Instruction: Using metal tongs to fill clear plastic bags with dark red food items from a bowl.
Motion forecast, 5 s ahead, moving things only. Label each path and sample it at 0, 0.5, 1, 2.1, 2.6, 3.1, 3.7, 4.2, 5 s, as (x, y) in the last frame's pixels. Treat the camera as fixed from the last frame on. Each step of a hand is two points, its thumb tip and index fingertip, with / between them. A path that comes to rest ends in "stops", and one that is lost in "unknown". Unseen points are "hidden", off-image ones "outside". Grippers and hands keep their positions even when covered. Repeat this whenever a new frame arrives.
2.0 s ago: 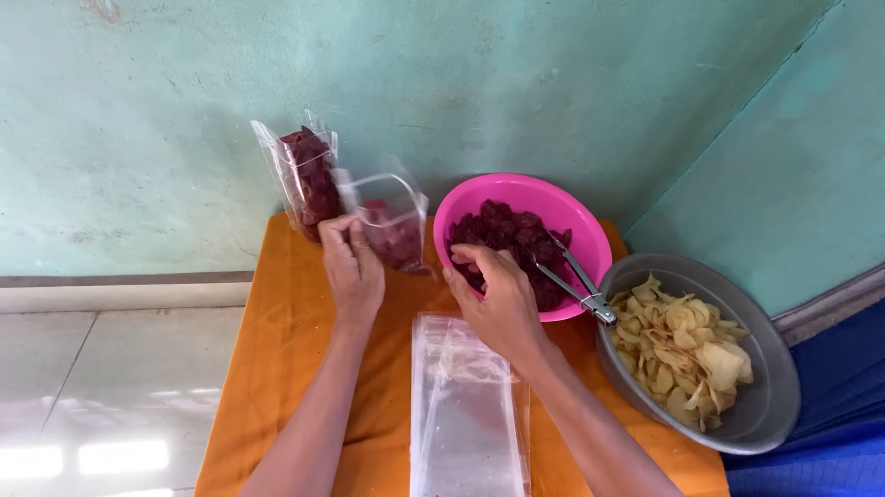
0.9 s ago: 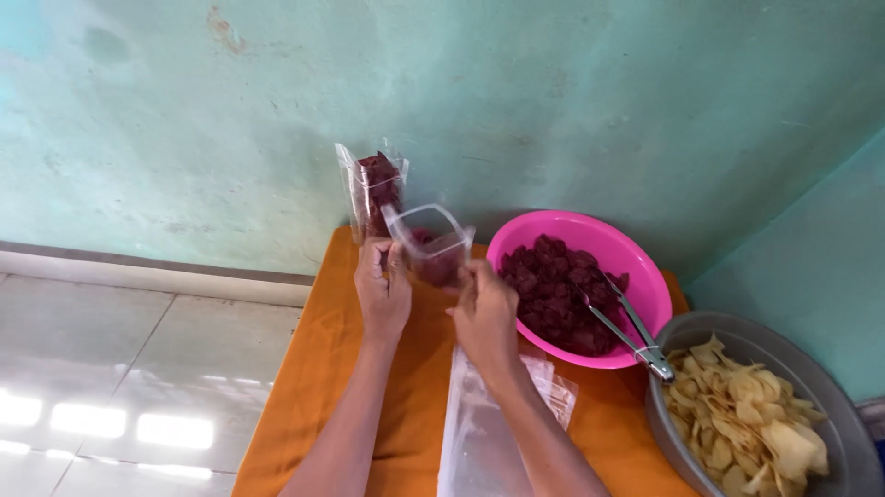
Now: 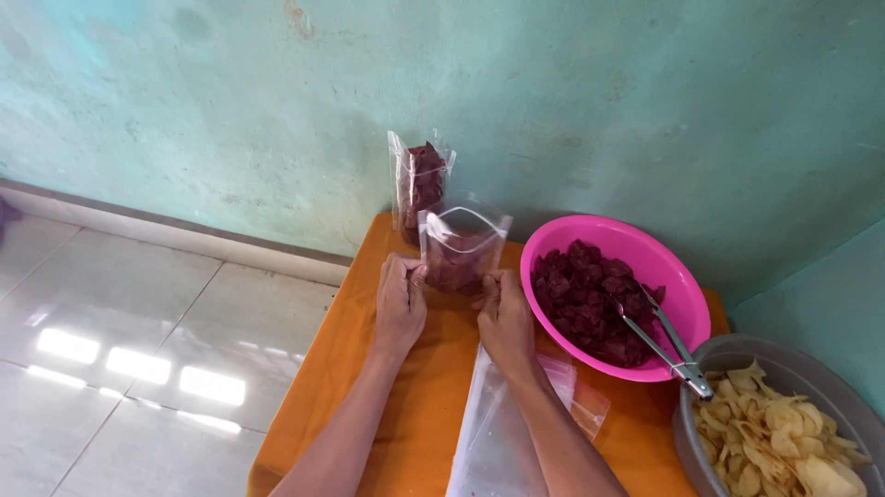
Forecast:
clear plastic bag partly filled with dark red chips: (460, 254) (460, 257) (453, 250) (456, 255) (456, 250) (447, 250) (455, 246) (446, 255) (440, 255)
left hand: (424, 263)/(426, 271) (426, 268)/(425, 277) (424, 274)/(419, 277) (418, 269)/(428, 273) (416, 264)/(428, 257) (469, 281)/(425, 244) (415, 257)/(421, 264) (406, 261)/(411, 276) (475, 286)/(397, 231)
right hand: (487, 280)/(481, 282) (482, 285)/(478, 293) (483, 280)/(476, 291) (474, 290)/(468, 297) (474, 288)/(461, 296) (468, 291)/(458, 298) (484, 281)/(474, 295) (464, 283)/(468, 309) (463, 289)/(458, 310)

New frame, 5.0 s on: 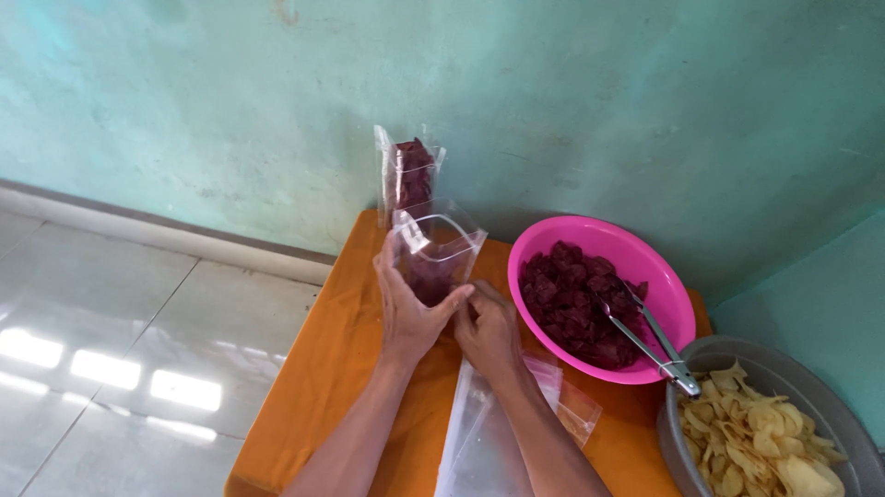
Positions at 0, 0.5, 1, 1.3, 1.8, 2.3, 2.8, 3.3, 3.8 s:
clear plastic bag partly filled with dark red chips: (436, 257) (426, 258) (495, 290) (518, 301) (497, 279) (492, 277) (502, 274) (489, 268) (483, 267)
metal tongs: (653, 342) (653, 342) (648, 330) (686, 309) (678, 269) (664, 245) (628, 246) (671, 242) (620, 305)
left hand: (472, 287)/(392, 233) (462, 292)/(396, 234) (498, 322)/(470, 244) (519, 344)/(498, 261) (514, 314)/(472, 245) (511, 314)/(465, 240) (511, 313)/(467, 241) (502, 305)/(456, 235) (499, 304)/(454, 235)
right hand: (459, 290)/(455, 312) (490, 302)/(480, 304) (657, 365)/(671, 341) (705, 326)/(726, 284) (638, 290)/(665, 285) (651, 255)/(674, 233) (622, 266)/(623, 235) (653, 250)/(674, 226) (603, 304)/(634, 291)

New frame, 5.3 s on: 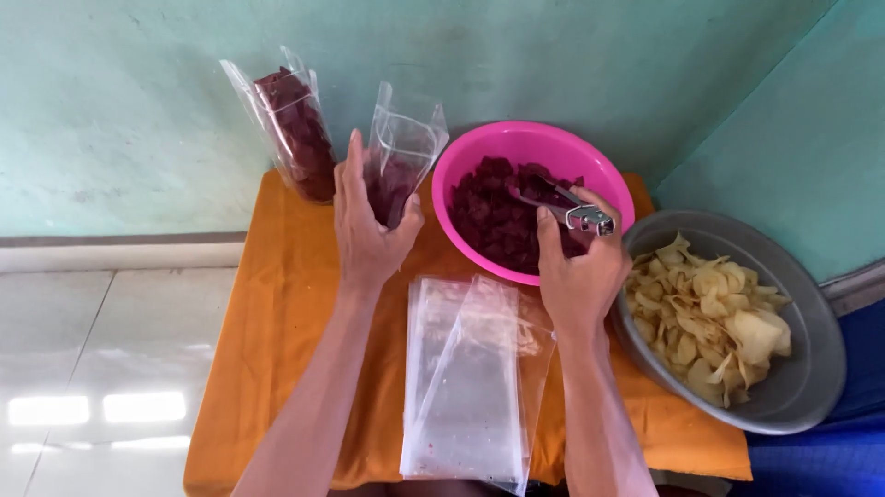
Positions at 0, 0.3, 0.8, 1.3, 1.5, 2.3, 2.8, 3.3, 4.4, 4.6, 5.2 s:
clear plastic bag partly filled with dark red chips: (401, 160) (409, 168) (408, 161) (409, 163) (412, 165) (416, 167) (422, 168) (411, 165) (421, 181) stops
metal tongs: (564, 207) (565, 208) (600, 161) (575, 144) (593, 142) (587, 140) (636, 146) (571, 167) (505, 137) (502, 132) (568, 147)
left hand: (419, 194)/(358, 134) (423, 205)/(368, 141) (432, 193)/(373, 133) (431, 191)/(378, 131) (432, 197)/(379, 133) (435, 196)/(380, 130) (443, 205)/(388, 133) (432, 200)/(371, 131) (445, 216)/(392, 138) stops
right hand: (543, 211)/(575, 193) (546, 208)/(581, 191) (582, 161)/(612, 146) (563, 141)/(598, 126) (567, 149)/(600, 133) (576, 145)/(603, 127) (659, 137)/(685, 139) (571, 165)/(606, 150) (516, 120)/(537, 110) (507, 117)/(531, 105) (552, 159)/(584, 133)

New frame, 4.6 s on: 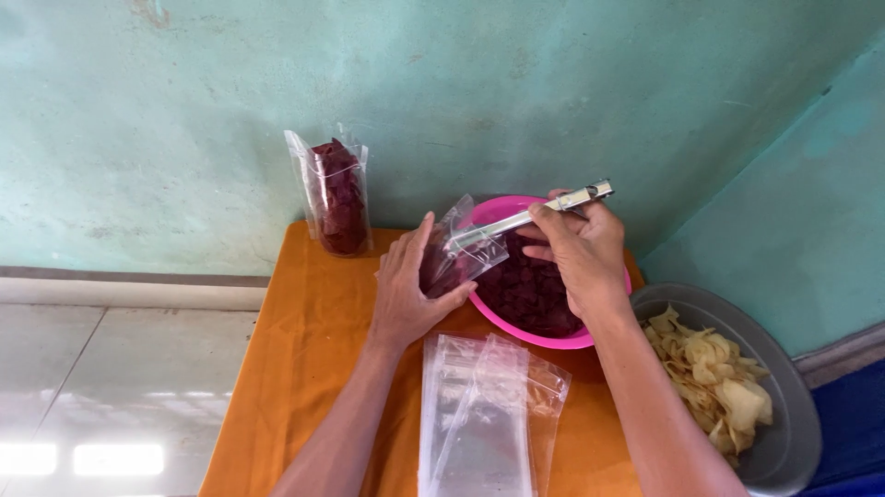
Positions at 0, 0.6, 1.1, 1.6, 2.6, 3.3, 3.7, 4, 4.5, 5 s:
clear plastic bag partly filled with dark red chips: (455, 251) (453, 246) (461, 251) (456, 255) (458, 254) (464, 251) (456, 251) (436, 243) (450, 244) (451, 244)
metal tongs: (530, 217) (583, 232) (646, 196) (545, 218) (589, 279) (596, 206) (534, 211) (595, 184) (625, 226) (626, 231)
left hand: (473, 286)/(431, 215) (472, 283)/(430, 211) (478, 289)/(431, 216) (475, 286)/(429, 215) (474, 289)/(434, 221) (476, 289)/(436, 219) (473, 285)/(431, 216) (457, 273)/(408, 211) (465, 279)/(421, 214) (464, 277)/(420, 213)
right hand: (538, 207)/(554, 196) (570, 241)/(596, 221) (673, 193)/(693, 179) (544, 217)/(566, 198) (577, 292)/(582, 267) (615, 197)/(638, 182) (538, 202)/(559, 192) (616, 177)/(642, 166) (616, 226)/(642, 208) (625, 231)/(645, 217)

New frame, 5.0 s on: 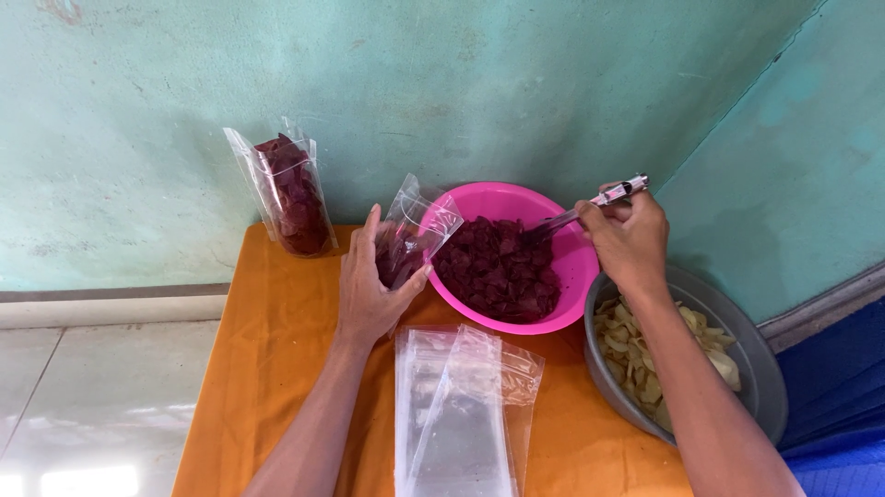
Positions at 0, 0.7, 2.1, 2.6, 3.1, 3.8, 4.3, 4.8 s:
metal tongs: (585, 210) (551, 163) (575, 204) (588, 202) (573, 221) (582, 221) (576, 222) (570, 222)
right hand: (583, 210)/(603, 195) (563, 158)/(582, 135) (566, 211)/(588, 189) (586, 200)/(608, 181) (577, 213)/(595, 202) (586, 213)/(605, 203) (580, 216)/(600, 203) (572, 218)/(590, 201)

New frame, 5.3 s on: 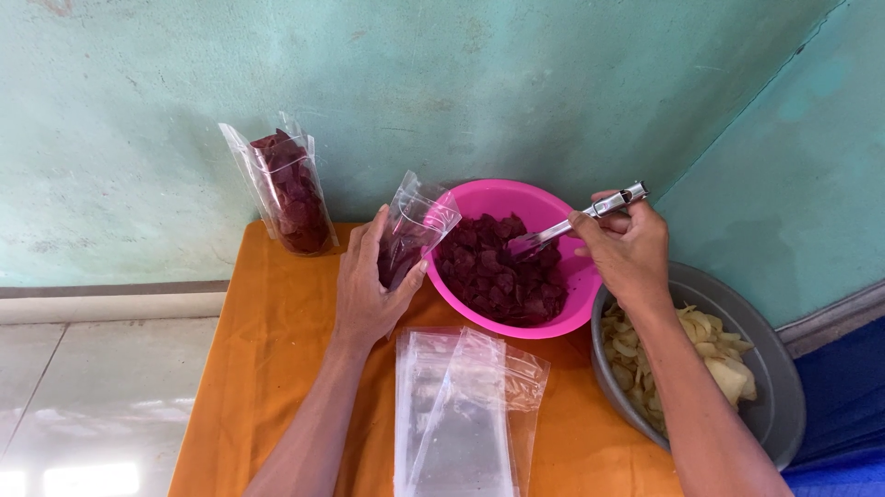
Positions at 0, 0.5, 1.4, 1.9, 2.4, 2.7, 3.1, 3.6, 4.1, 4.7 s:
metal tongs: (577, 221) (580, 218) (579, 217) (578, 216) (575, 217) (576, 217) (578, 211) (581, 218) (623, 178) (575, 161)
right hand: (577, 218)/(596, 201) (585, 210)/(607, 198) (577, 217)/(597, 198) (575, 216)/(595, 195) (572, 219)/(592, 198) (568, 222)/(589, 199) (581, 210)/(608, 187) (581, 215)/(611, 194) (642, 172)/(660, 149) (591, 151)/(619, 133)

